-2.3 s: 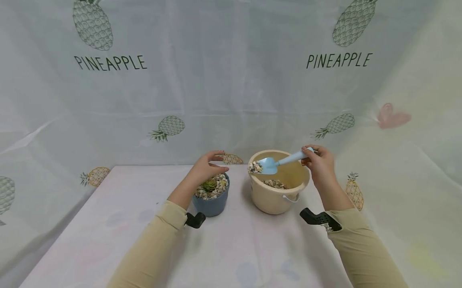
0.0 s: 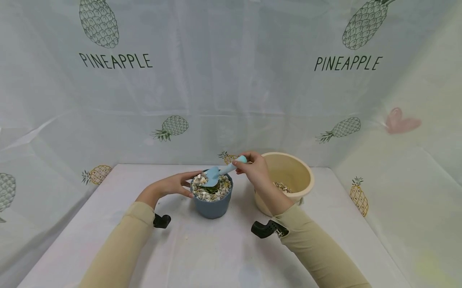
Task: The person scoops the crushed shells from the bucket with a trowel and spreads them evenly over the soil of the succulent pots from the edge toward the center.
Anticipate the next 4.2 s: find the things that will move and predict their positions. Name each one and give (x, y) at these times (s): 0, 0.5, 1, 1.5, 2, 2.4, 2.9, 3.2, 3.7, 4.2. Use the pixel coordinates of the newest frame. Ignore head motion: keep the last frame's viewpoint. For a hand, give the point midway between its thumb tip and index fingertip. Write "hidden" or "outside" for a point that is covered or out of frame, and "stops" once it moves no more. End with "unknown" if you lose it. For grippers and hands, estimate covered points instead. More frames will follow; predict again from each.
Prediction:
light blue plastic trowel: (220, 173) (220, 174) (220, 174) (221, 173) (218, 173) (215, 174) (215, 174) (215, 175) (211, 175) (211, 173)
right hand: (236, 160) (234, 161) (235, 160) (235, 161) (232, 160) (229, 161) (229, 161) (229, 163) (222, 162) (222, 160)

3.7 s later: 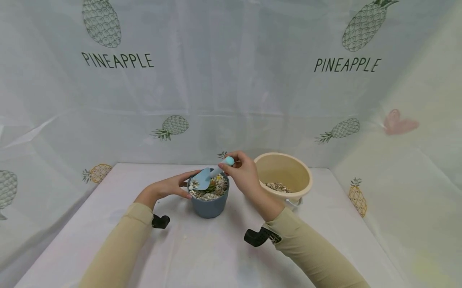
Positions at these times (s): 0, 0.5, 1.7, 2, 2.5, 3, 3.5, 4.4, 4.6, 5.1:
light blue plastic trowel: (211, 174) (212, 172) (215, 170) (215, 170) (222, 168) (249, 159) (275, 157) (280, 179) (277, 180) (278, 184)
left hand: (197, 185) (194, 185) (192, 187) (192, 187) (189, 186) (207, 173) (244, 176) (259, 175) stops
right hand: (222, 162) (223, 160) (229, 156) (229, 156) (237, 154) (269, 145) (299, 146) (291, 173) (289, 178) (291, 180)

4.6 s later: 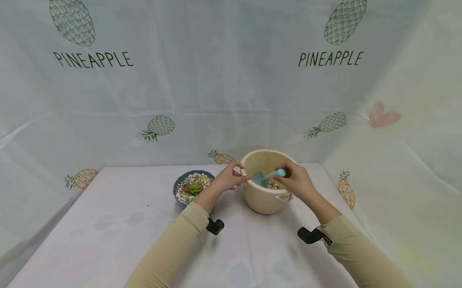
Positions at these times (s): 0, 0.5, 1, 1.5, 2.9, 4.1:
light blue plastic trowel: (266, 178) (267, 181) (272, 181) (274, 179) (264, 155) (207, 170)
left hand: (248, 174) (248, 174) (249, 174) (247, 176) (200, 164) (180, 187)
right hand: (278, 175) (280, 177) (289, 169) (298, 165) (292, 140) (227, 153)

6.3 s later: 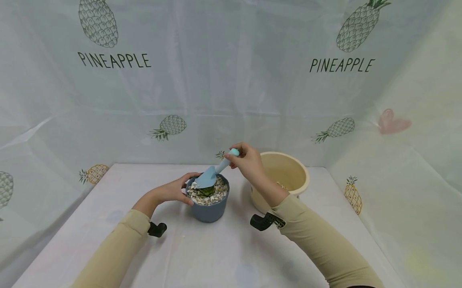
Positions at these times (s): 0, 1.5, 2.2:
light blue plastic trowel: (215, 171) (284, 163) (289, 184)
left hand: (197, 190) (192, 192) (182, 195)
right hand: (228, 153) (310, 150) (301, 170)

